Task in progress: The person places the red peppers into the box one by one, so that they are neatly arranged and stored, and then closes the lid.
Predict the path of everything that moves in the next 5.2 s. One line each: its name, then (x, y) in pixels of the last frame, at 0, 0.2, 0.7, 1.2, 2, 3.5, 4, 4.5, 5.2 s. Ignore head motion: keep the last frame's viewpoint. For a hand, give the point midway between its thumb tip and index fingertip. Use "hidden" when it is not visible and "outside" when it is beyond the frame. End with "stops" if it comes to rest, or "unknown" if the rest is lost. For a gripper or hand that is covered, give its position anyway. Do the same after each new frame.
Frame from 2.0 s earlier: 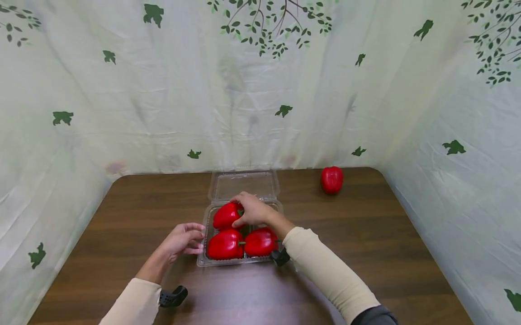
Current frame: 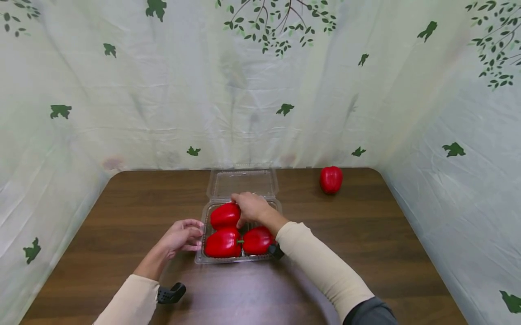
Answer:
red bell pepper: (331, 180) (331, 180) (331, 180) (331, 180) (331, 180) (330, 185) (330, 186) (329, 188) (317, 190)
right hand: (228, 216) (227, 216) (227, 214) (243, 197) (302, 171) (325, 182) (326, 183) (326, 184) (314, 185)

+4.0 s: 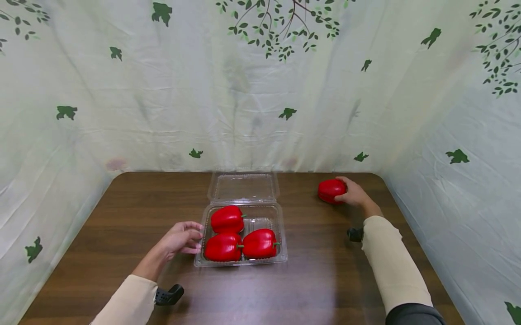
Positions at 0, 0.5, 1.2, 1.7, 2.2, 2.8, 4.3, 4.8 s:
red bell pepper: (331, 190) (330, 192) (318, 194) (300, 197) (286, 202) (275, 205) (258, 215) (258, 216)
right hand: (328, 187) (328, 188) (316, 189) (298, 193) (284, 196) (272, 200) (250, 213) (252, 213)

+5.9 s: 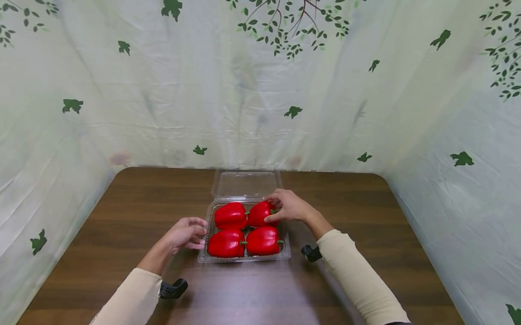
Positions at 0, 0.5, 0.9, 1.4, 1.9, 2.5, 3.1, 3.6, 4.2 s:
right hand: (257, 211) (259, 211) (262, 213) (262, 212) (264, 204) (276, 184) stops

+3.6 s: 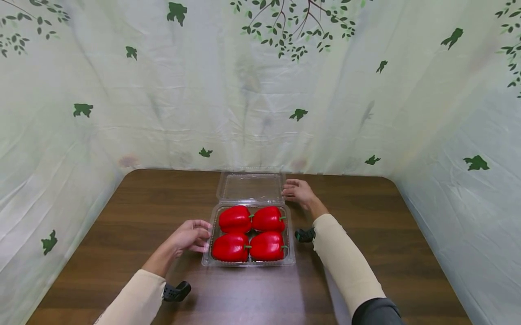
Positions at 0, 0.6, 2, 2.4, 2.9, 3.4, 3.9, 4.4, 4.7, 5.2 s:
clear plastic box with hinged lid: (250, 218) (250, 217) (249, 215) (250, 216) (249, 220) (249, 226) (248, 230) stops
right hand: (278, 184) (280, 183) (279, 174) (279, 176) (282, 178) (279, 189) (278, 208) (277, 226) (277, 235) (276, 244)

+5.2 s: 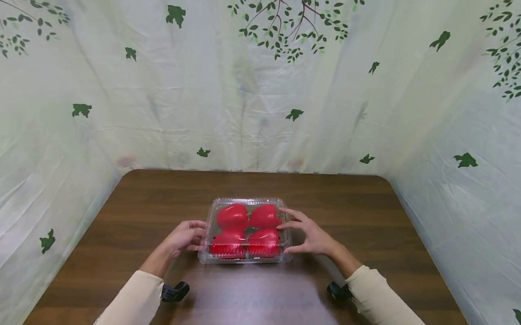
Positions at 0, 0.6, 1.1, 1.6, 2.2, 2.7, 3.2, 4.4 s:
left hand: (201, 229) (201, 225) (201, 228) (202, 228) (202, 229) (201, 229) (202, 229) (201, 242)
right hand: (274, 241) (273, 244) (272, 244) (273, 238) (278, 231) (278, 247) (278, 251) (278, 251)

